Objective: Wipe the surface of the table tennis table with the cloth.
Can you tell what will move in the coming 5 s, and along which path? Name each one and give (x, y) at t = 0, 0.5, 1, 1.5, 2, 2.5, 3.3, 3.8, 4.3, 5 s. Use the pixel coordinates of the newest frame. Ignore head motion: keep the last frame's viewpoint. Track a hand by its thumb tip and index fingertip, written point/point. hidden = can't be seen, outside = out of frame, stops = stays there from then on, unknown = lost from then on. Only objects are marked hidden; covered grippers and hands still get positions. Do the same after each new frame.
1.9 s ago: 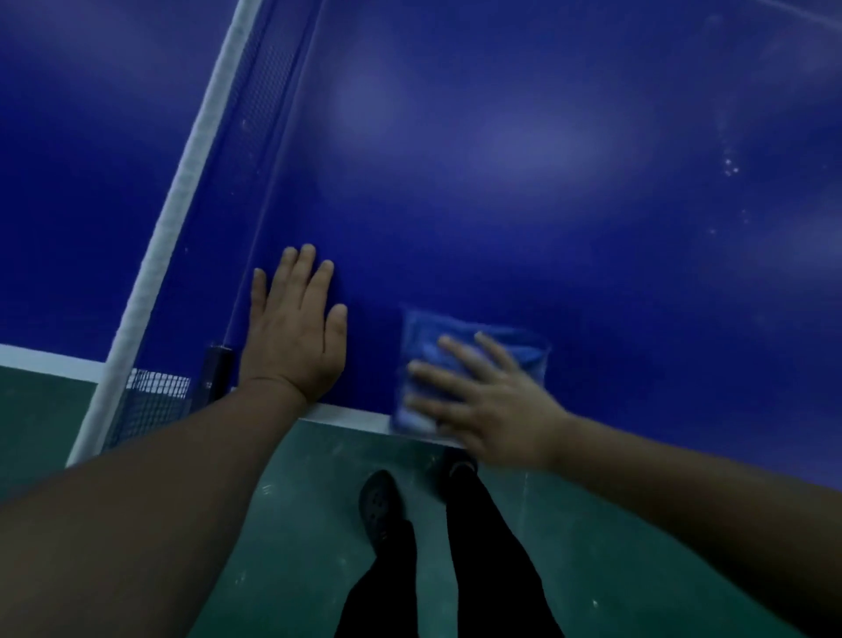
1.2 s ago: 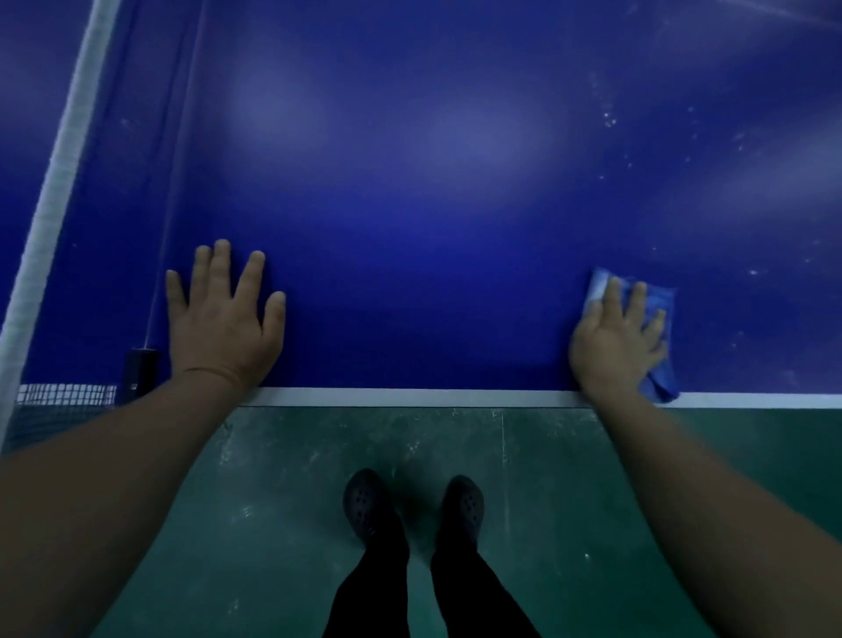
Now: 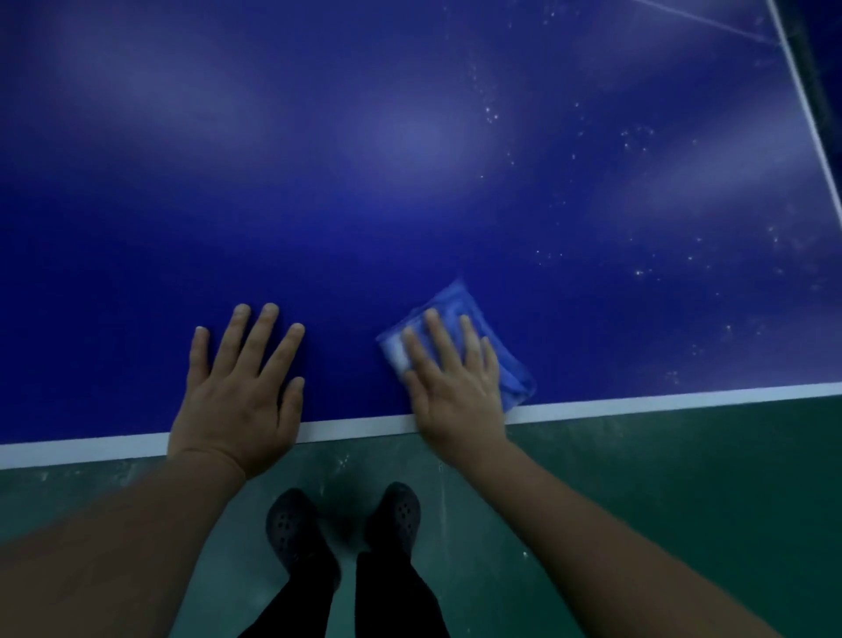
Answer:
folded blue cloth: (457, 357) (417, 275) (475, 265) (399, 229) (455, 172) (436, 228) (573, 179) (536, 185) (512, 107) (464, 69)
left hand: (295, 379)/(288, 324) (293, 376)/(279, 322) (313, 344)/(278, 310) (311, 346)/(276, 311) (313, 346)/(277, 314) (313, 345)/(279, 311) (312, 346)/(276, 310) (312, 348)/(277, 311) (315, 348)/(279, 315) (339, 88)/(302, 51)
right hand: (415, 369)/(417, 330) (383, 294)/(369, 258) (438, 276)/(431, 240) (364, 252)/(349, 218) (423, 184)/(409, 149) (420, 263)/(388, 237) (539, 163)/(539, 145) (500, 176)/(501, 152) (484, 94)/(483, 73) (433, 64)/(427, 42)

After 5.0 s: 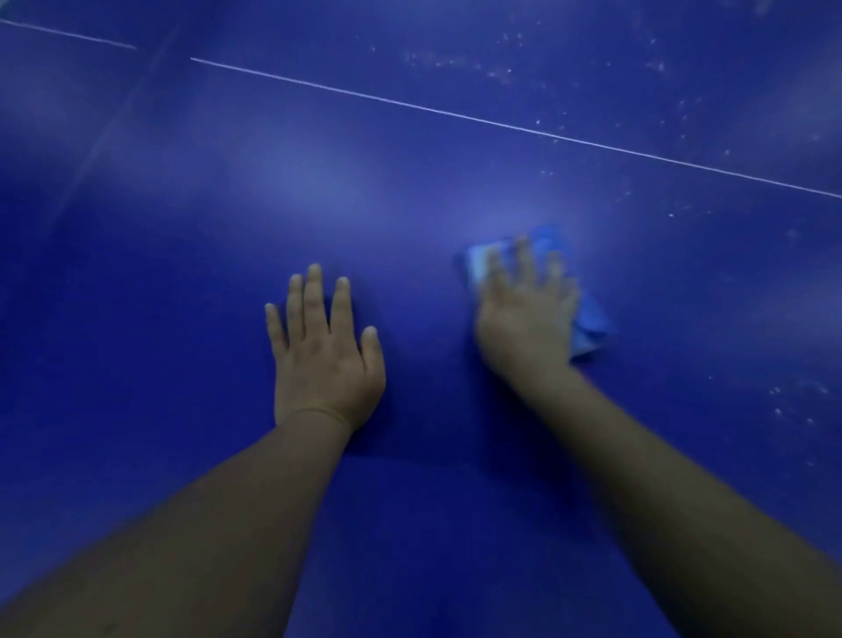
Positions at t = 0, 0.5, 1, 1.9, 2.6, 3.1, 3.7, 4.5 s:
folded blue cloth: (534, 296) (471, 243) (560, 198) (681, 185) (587, 199) (621, 304) (608, 293) (658, 402)
left hand: (364, 326)/(334, 279) (368, 327)/(348, 290) (368, 328)/(346, 291) (370, 330)/(347, 291) (372, 328)/(346, 292) (371, 325)/(346, 290) (375, 323)/(348, 286) (378, 348)/(355, 294)
right hand: (492, 293)/(493, 256) (431, 251)/(432, 211) (521, 184)/(530, 154) (643, 168)/(668, 156) (551, 190)/(553, 162) (588, 327)/(567, 304) (582, 322)/(563, 304) (601, 402)/(597, 356)

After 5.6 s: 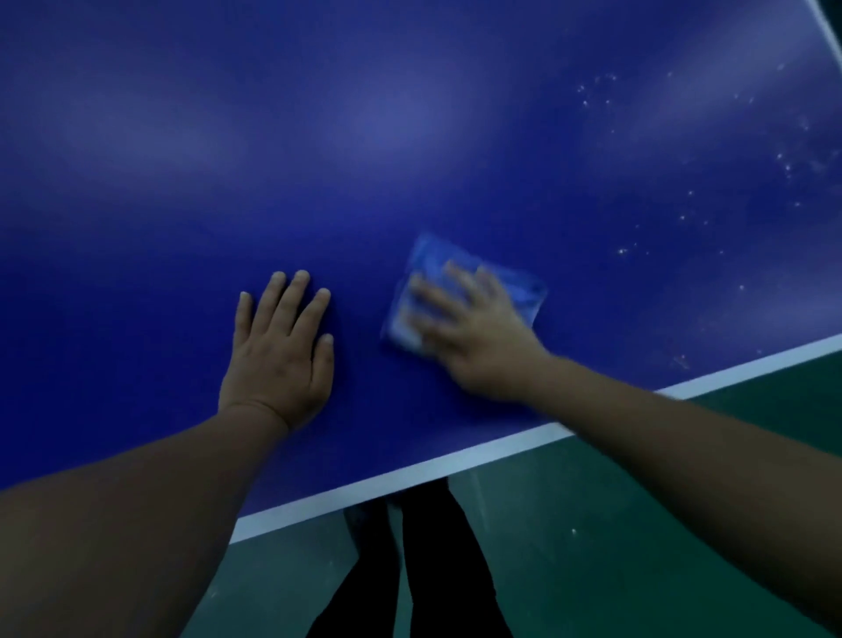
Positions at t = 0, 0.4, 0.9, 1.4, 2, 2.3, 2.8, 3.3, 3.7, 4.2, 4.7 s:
folded blue cloth: (463, 304) (578, 304) (663, 332) (796, 316) (698, 328) (820, 300) (698, 218) (758, 254) (667, 314) (613, 282) (767, 156)
left hand: (327, 335)/(318, 291) (328, 335)/(317, 291) (334, 337)/(313, 292) (549, 366)/(513, 323) (552, 371)/(515, 331) (549, 370)/(514, 331) (547, 368)/(517, 325) (548, 373)/(521, 333) (548, 372)/(521, 333) (556, 361)/(511, 331) (552, 363)/(516, 334)
right hand: (431, 339)/(410, 307) (536, 290)/(542, 256) (621, 305)/(636, 275) (765, 290)/(782, 268) (658, 338)/(650, 300) (782, 276)/(780, 253) (669, 226)/(661, 190) (725, 252)/(717, 221) (643, 341)/(621, 309) (581, 309)/(561, 273) (744, 132)/(755, 117)

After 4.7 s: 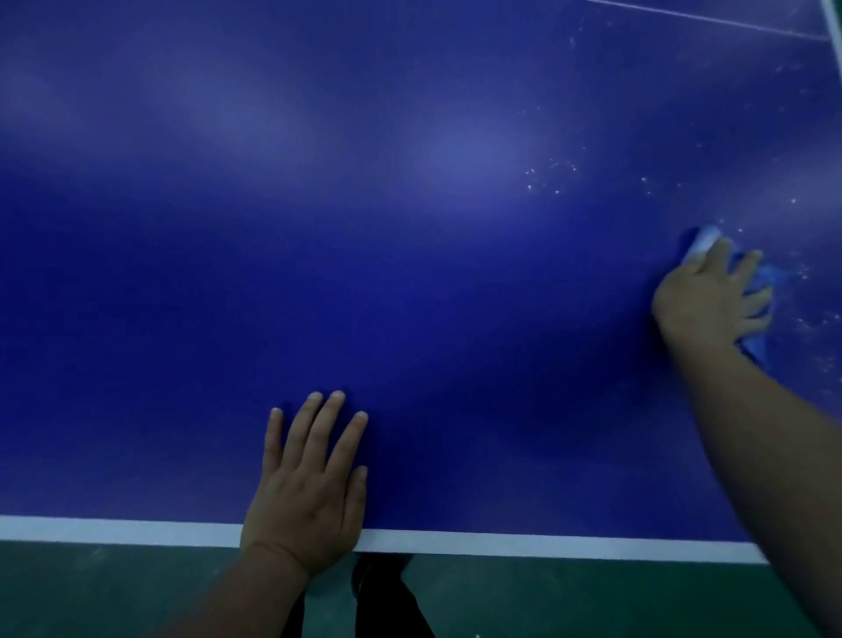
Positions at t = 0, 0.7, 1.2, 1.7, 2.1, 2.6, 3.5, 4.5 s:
folded blue cloth: (730, 297) (555, 273) (494, 244) (636, 178) (697, 170) (545, 83) (559, 159) (666, 103)
left hand: (362, 461)/(355, 412) (383, 287)/(369, 250) (382, 247)/(360, 205) (390, 253)/(380, 220) (390, 257)/(381, 223) (390, 246)/(382, 215) (393, 241)/(382, 216) (407, 155)/(384, 131)
right hand: (704, 263)/(729, 250) (512, 271)/(515, 239) (455, 256)/(457, 218) (603, 161)/(620, 135) (663, 141)/(679, 128) (516, 89)/(512, 64) (540, 185)/(519, 172) (637, 80)/(643, 68)

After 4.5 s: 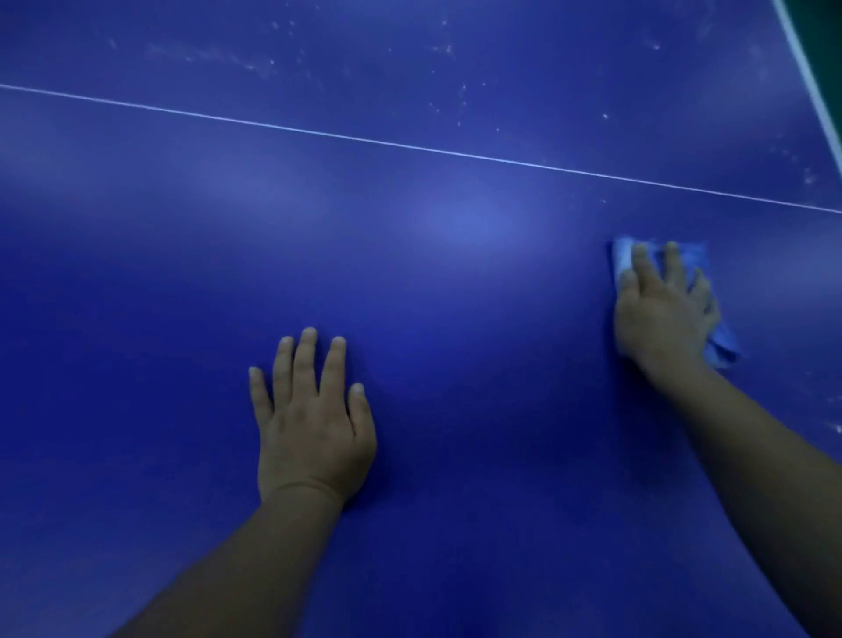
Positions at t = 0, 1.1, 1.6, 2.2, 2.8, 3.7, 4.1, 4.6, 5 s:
folded blue cloth: (671, 303) (621, 208) (678, 225) (692, 297) (690, 409) (676, 408) outside outside outside
left hand: (353, 386)/(331, 341) (354, 385)/(328, 345) (360, 383)/(342, 342) (365, 386)/(342, 338) (385, 567)/(373, 498) (388, 570)/(371, 499) (391, 571)/(372, 498) (394, 573)/(378, 498) (388, 569)/(377, 499)
right hand: (636, 276)/(642, 254) (585, 205)/(578, 177) (636, 228)/(627, 205) (649, 296)/(635, 262) (640, 412)/(629, 364) (631, 416)/(612, 369) outside outside outside

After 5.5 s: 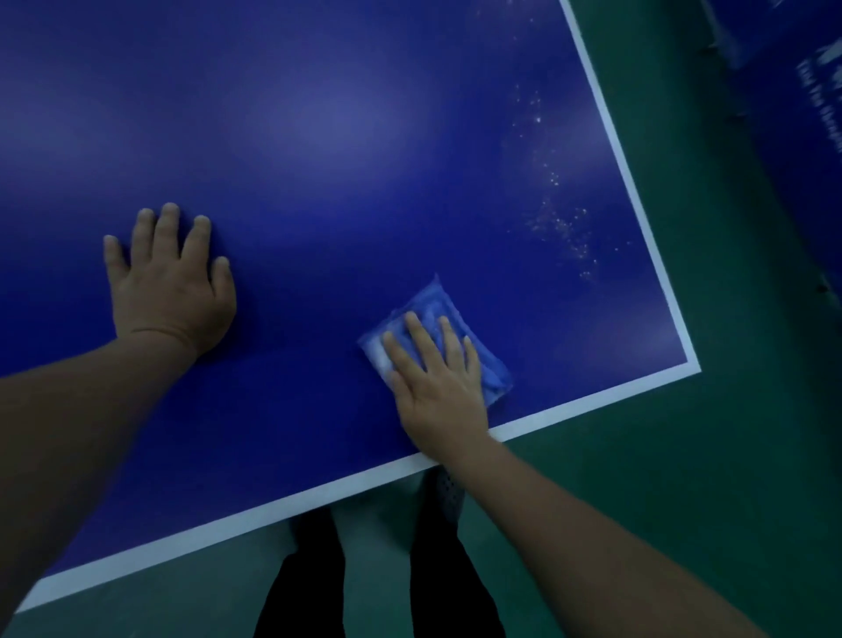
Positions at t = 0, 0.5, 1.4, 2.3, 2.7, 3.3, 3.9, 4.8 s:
folded blue cloth: (435, 355) (489, 350) (685, 345) (718, 262) (678, 318) (593, 355) (667, 285) (625, 343)
left hand: (218, 257)/(191, 218) (370, 367)/(339, 335) (508, 376)/(473, 347) (509, 378)/(474, 348) (504, 379)/(472, 348) (503, 377)/(472, 347) (502, 375)/(470, 347) (446, 395)/(409, 367)
right hand: (398, 375)/(392, 336) (459, 376)/(446, 335) (651, 338)/(652, 309) (726, 251)/(721, 239) (668, 312)/(662, 292) (579, 375)/(562, 344) (666, 280)/(655, 279) (599, 332)/(610, 296)

